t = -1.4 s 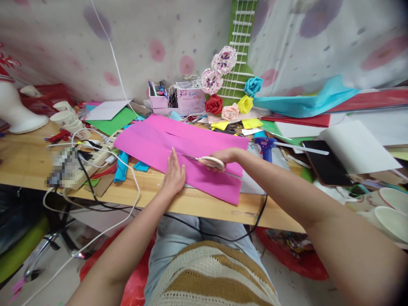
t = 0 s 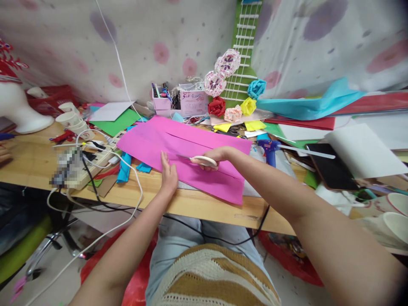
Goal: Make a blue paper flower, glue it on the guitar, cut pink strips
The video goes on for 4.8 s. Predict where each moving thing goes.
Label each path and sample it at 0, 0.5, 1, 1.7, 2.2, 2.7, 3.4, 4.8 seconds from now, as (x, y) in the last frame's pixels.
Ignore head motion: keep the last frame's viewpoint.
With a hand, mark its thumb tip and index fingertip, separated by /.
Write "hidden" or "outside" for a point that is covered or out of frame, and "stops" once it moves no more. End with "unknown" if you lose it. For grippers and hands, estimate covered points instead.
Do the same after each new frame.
white-handled scissors: (196, 160) (194, 159) (191, 158) (192, 158) (197, 160) (194, 158) (187, 157) (181, 156)
pink paper strip: (187, 173) (187, 174) (186, 173) (180, 171) (182, 170) (181, 169) stops
left hand: (172, 166)/(160, 151) (171, 165)/(160, 151) (170, 165)/(160, 152) (158, 167)/(155, 162) (188, 188)/(191, 171) unknown
right hand: (189, 162)/(202, 171) (188, 163)/(200, 170) (186, 163)/(197, 168) (186, 163)/(199, 168) (193, 163)/(203, 169) (189, 160)/(201, 168) (179, 158)/(193, 168) (175, 161)/(188, 166)

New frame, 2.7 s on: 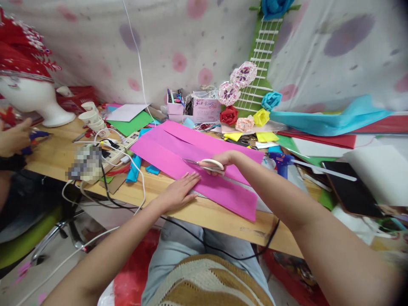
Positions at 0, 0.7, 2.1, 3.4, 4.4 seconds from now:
white-handled scissors: (203, 164) (196, 163) (190, 161) (192, 160) (216, 138)
right hand: (198, 165)/(209, 175) (188, 163)/(201, 174) (184, 165)/(196, 172) (185, 161)/(196, 171) (217, 143)/(223, 140)

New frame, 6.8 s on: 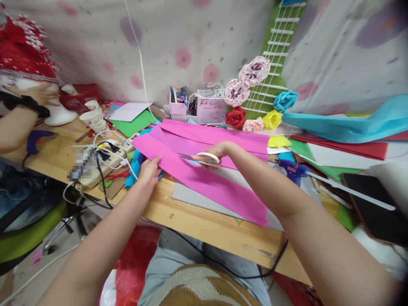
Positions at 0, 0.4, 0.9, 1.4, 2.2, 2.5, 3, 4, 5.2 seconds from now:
white-handled scissors: (200, 158) (197, 157) (195, 156) (194, 155) (198, 157) (188, 155) (185, 154) (184, 153) (180, 152)
right hand: (192, 161)/(206, 171) (188, 154)/(202, 169) (188, 155)/(198, 166) (188, 156)/(199, 163) (191, 156)/(203, 168) (180, 154)/(191, 165) (179, 155)/(190, 164) (177, 150)/(189, 165) (176, 159)/(186, 160)

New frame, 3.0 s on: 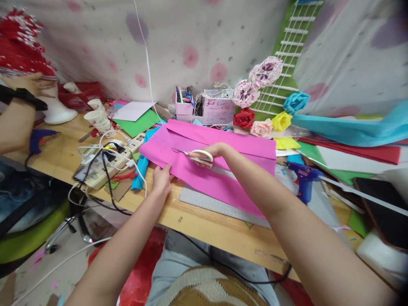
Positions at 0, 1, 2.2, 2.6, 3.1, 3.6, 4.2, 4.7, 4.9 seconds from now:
white-handled scissors: (193, 156) (192, 154) (188, 154) (187, 152) (181, 150) (182, 150) (176, 147) stops
left hand: (171, 163)/(168, 161) (171, 163)/(169, 162) (169, 161)/(168, 160) (163, 159)/(164, 158) stops
right hand: (187, 156)/(197, 165) (186, 151)/(197, 166) (185, 160)/(193, 161) (180, 151)/(190, 162) (175, 154)/(185, 160) (177, 156)/(185, 159) (170, 151)/(179, 157) (173, 153)/(181, 156) (169, 149)/(180, 157)

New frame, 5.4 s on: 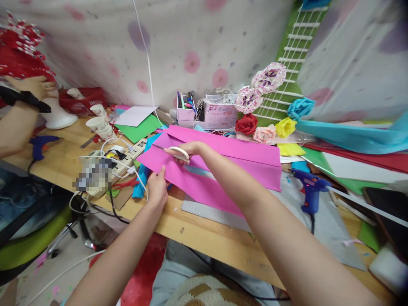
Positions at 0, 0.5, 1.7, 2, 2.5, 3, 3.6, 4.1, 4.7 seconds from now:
white-handled scissors: (171, 151) (174, 151) (255, 168) (262, 167) (266, 178) (251, 186) (242, 179) stops
large pink paper sheet: (215, 144) (215, 144) (218, 150) (221, 150) (216, 159) (218, 158) (209, 126) (318, 101) outside
left hand: (165, 167)/(166, 166) (158, 167)/(159, 168) (213, 145)/(218, 131) (214, 138)/(218, 135) (213, 159)/(220, 153) (219, 152)/(221, 151) (232, 128)/(237, 131) (220, 119)/(225, 93) (208, 149)/(215, 140)
right hand: (167, 158)/(177, 162) (170, 156)/(179, 160) (255, 175)/(260, 174) (262, 173)/(266, 172) (265, 182)/(271, 186) (260, 194)/(259, 189) (251, 151)/(251, 140) (398, 110)/(393, 101) outside

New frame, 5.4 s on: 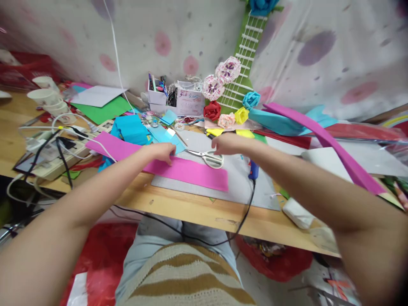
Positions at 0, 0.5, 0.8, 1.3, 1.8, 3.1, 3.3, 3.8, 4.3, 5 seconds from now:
white-handled scissors: (206, 156) (206, 145) (208, 139) hidden hidden hidden hidden hidden hidden hidden
pink paper strip: (159, 165) (161, 164) (166, 160) (190, 147) (202, 151) (199, 135) (199, 135) (200, 142) (196, 149) (200, 150)
left hand: (171, 165)/(174, 156) (172, 163)/(174, 159) (176, 160)/(181, 158) (175, 145)/(177, 149) (190, 116)/(198, 124) (192, 146)/(195, 134) (195, 146)/(195, 134) (197, 148)/(195, 137) (193, 151)/(192, 142) (199, 145)/(191, 143)
right hand: (219, 153)/(216, 149) (213, 151)/(214, 146) (191, 155)/(190, 150) (202, 154)/(202, 150) (207, 150)/(204, 147) (208, 145)/(206, 142) (207, 148)/(206, 146) (213, 147)/(215, 149) (210, 149)/(208, 149) (214, 144)/(215, 146)

